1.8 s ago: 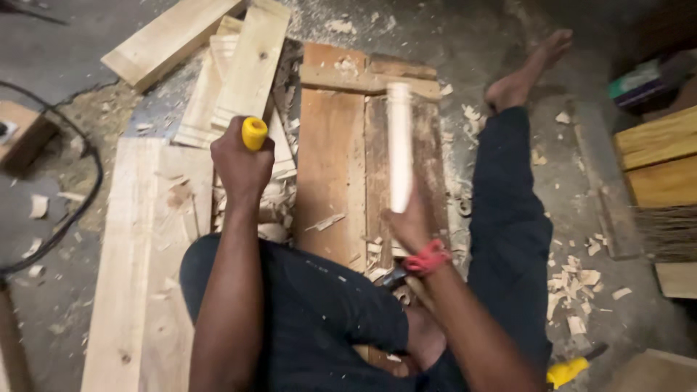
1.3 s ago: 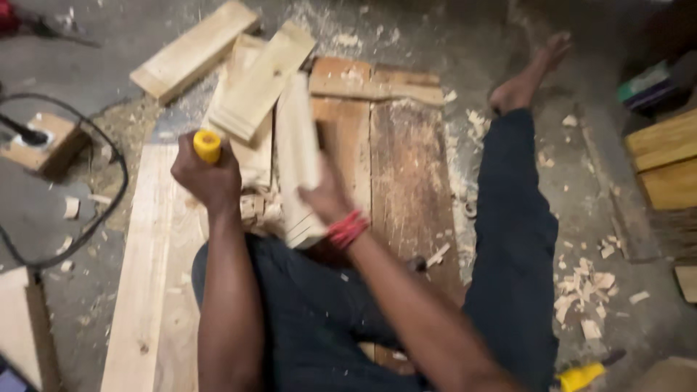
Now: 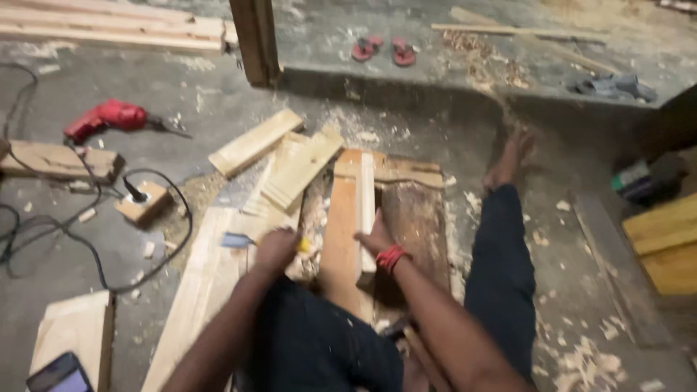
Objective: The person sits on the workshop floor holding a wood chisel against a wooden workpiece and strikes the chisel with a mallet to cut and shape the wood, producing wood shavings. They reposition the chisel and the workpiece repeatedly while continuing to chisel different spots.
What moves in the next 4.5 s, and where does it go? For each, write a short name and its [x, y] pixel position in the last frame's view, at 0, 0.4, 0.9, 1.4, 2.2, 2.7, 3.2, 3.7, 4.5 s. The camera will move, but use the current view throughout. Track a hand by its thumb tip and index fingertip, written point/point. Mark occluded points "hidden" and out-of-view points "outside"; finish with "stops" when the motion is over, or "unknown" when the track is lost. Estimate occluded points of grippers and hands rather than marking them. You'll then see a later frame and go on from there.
yellow-handled wood chisel: [278, 244] [238, 283] [245, 267] [318, 251] [331, 258] [326, 226] [347, 234] [364, 225] [372, 237]
wooden-handled hammer: [416, 348] [416, 348] [416, 348] [446, 343] [409, 357] [414, 361] [414, 364] [436, 309] [414, 232]
left hand: [298, 239]/[301, 233] [262, 274]/[260, 260] [270, 261]/[263, 251] [350, 272]/[357, 230] [353, 267]/[364, 239] [357, 223]/[345, 224] [379, 235]/[364, 239] [392, 233]/[378, 232] [394, 246]/[391, 236]
right hand: [347, 214]/[367, 193] [461, 274]/[463, 257] [423, 304]/[434, 293] [437, 339]/[435, 317] [409, 367]/[405, 351] [405, 367]/[406, 341] [405, 370]/[405, 343] [433, 336]/[440, 292] [436, 261]/[437, 218]

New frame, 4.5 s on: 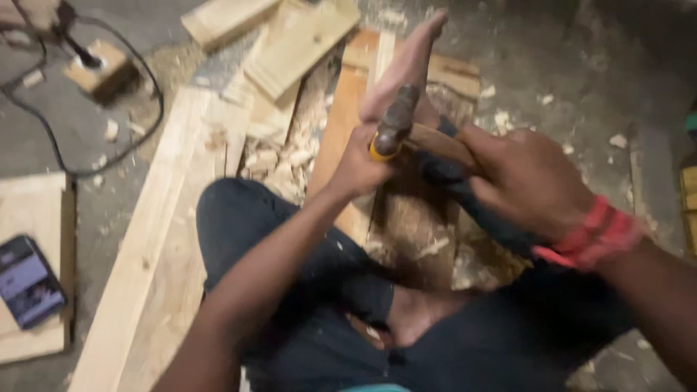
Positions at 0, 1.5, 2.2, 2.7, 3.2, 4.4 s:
yellow-handled wood chisel: [379, 150] [375, 144] [368, 145] [373, 148] [315, 126] [378, 130]
wooden-handled hammer: [438, 144] [564, 106] [414, 168] [427, 157] [529, 232] [505, 181]
left hand: [403, 165]/[403, 153] [398, 158]/[387, 153] [394, 174]/[390, 163] [392, 166]/[385, 160] [351, 137]/[338, 138] [403, 148]/[392, 143]
right hand: [453, 188]/[468, 133] [383, 106]/[418, 55] [434, 190]/[433, 169] [413, 156]/[430, 124] [490, 245]/[490, 245] [474, 210]/[489, 185]

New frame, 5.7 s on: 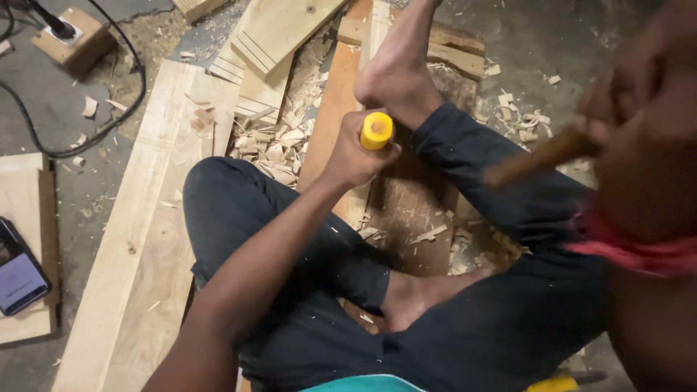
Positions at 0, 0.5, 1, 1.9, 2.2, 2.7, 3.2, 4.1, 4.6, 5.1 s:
yellow-handled wood chisel: [376, 133] [379, 142] [378, 145] [358, 135] [303, 125] [344, 127] [350, 117] [384, 120] [387, 139] [381, 151]
wooden-handled hammer: [577, 139] [580, 159] [592, 110] [404, 161] [454, 233] [469, 265] [467, 265] [509, 160] [427, 135] [415, 149]
left hand: [400, 146]/[388, 139] [402, 156]/[388, 148] [397, 158]/[383, 153] [384, 157]/[378, 152] [340, 122]/[328, 131] [382, 136]/[368, 134] [383, 133]/[371, 130] [406, 138]/[397, 134] [408, 143]/[407, 132] [404, 151]/[398, 140]
right hand: [569, 87]/[600, 47] [563, 118]/[581, 81] [525, 116]/[533, 95] [412, 193]/[418, 180] [439, 249]/[442, 240] [452, 283]/[452, 276] [448, 281]/[448, 275] [494, 205]/[503, 191] [463, 173]/[457, 146] [438, 178]/[435, 153]

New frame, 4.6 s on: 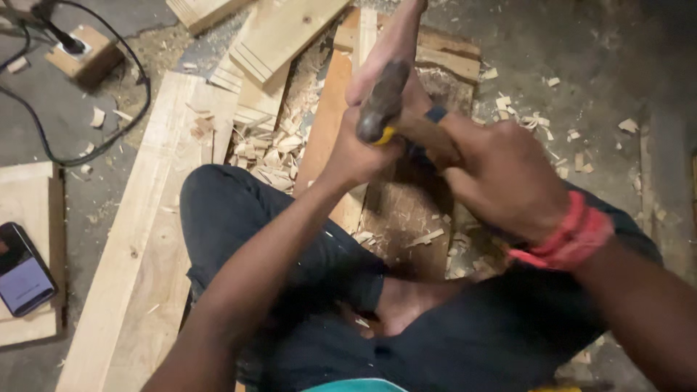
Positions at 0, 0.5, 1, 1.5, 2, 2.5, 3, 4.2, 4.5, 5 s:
yellow-handled wood chisel: [382, 136] [376, 148] [372, 141] [370, 156] [369, 170] [369, 109] [361, 127] [370, 126] stops
wooden-handled hammer: [420, 131] [408, 145] [412, 137] [410, 162] [407, 176] [471, 210] [488, 226] [434, 107] [436, 103] [433, 110]
left hand: [403, 140]/[402, 129] [400, 148]/[393, 137] [397, 161]/[396, 150] [392, 175]/[394, 162] [393, 168]/[385, 160] [393, 113]/[392, 104] [390, 139]/[380, 136] [396, 134]/[386, 133] stops
right hand: [457, 168]/[450, 142] [432, 173]/[428, 149] [435, 167]/[435, 142] [430, 186]/[428, 159] [436, 200]/[439, 171] [450, 229]/[454, 233] [465, 251]/[470, 250] [451, 155]/[455, 134] [451, 150]/[454, 127] [453, 159]/[456, 139]

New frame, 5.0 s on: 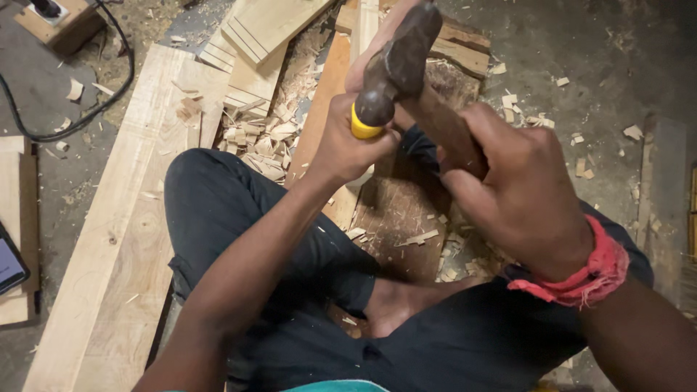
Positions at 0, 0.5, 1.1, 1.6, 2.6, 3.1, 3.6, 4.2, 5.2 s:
yellow-handled wood chisel: [365, 124] [379, 127] [376, 132] [379, 121] [376, 129] [381, 135] [375, 148] [373, 141] [353, 79]
wooden-handled hammer: [436, 118] [423, 118] [430, 122] [483, 116] [472, 104] [442, 126] [417, 156] [450, 159] [431, 279]
left hand: [396, 134]/[386, 132] [400, 137]/[396, 125] [395, 141]/[396, 130] [402, 142]/[395, 135] [399, 150]/[391, 141] [401, 153]/[391, 142] [394, 160]/[389, 147] [395, 150]/[381, 145] [379, 100]/[376, 58]
right hand: [453, 171]/[457, 150] [432, 163]/[434, 121] [451, 166]/[452, 134] [470, 150]/[470, 132] [486, 156]/[482, 137] [468, 180]/[471, 157] [449, 190]/[449, 172] [444, 191]/[449, 177] [414, 292]/[413, 286]

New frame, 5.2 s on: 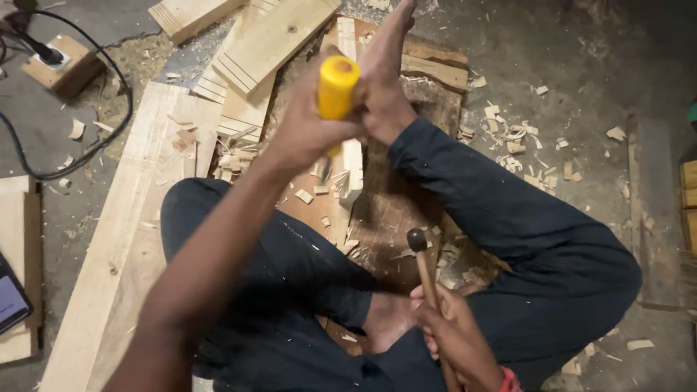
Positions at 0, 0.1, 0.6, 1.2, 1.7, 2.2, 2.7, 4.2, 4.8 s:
yellow-handled wood chisel: [337, 103] [361, 118] [397, 127] [393, 124] [381, 150] [390, 123] [387, 139] [371, 157] [364, 136]
wooden-handled hammer: [430, 292] [434, 288] [457, 294] [595, 249] [447, 145] [616, 172] [442, 144] [408, 176] [431, 187]
left hand: [362, 121]/[357, 83] [392, 136]/[387, 103] [417, 154]/[417, 130] [407, 152]/[407, 122] [400, 171]/[400, 151] [403, 150]/[402, 122] [403, 166]/[409, 148] [390, 178]/[396, 164] [390, 149]/[384, 152]
right hand: [414, 305]/[413, 300] [418, 302]/[417, 295] [436, 299]/[434, 290] [520, 241]/[522, 221] [457, 182]/[461, 156] [561, 177]/[571, 167] [460, 183]/[456, 162] [413, 191]/[421, 166] [418, 208]/[423, 200]

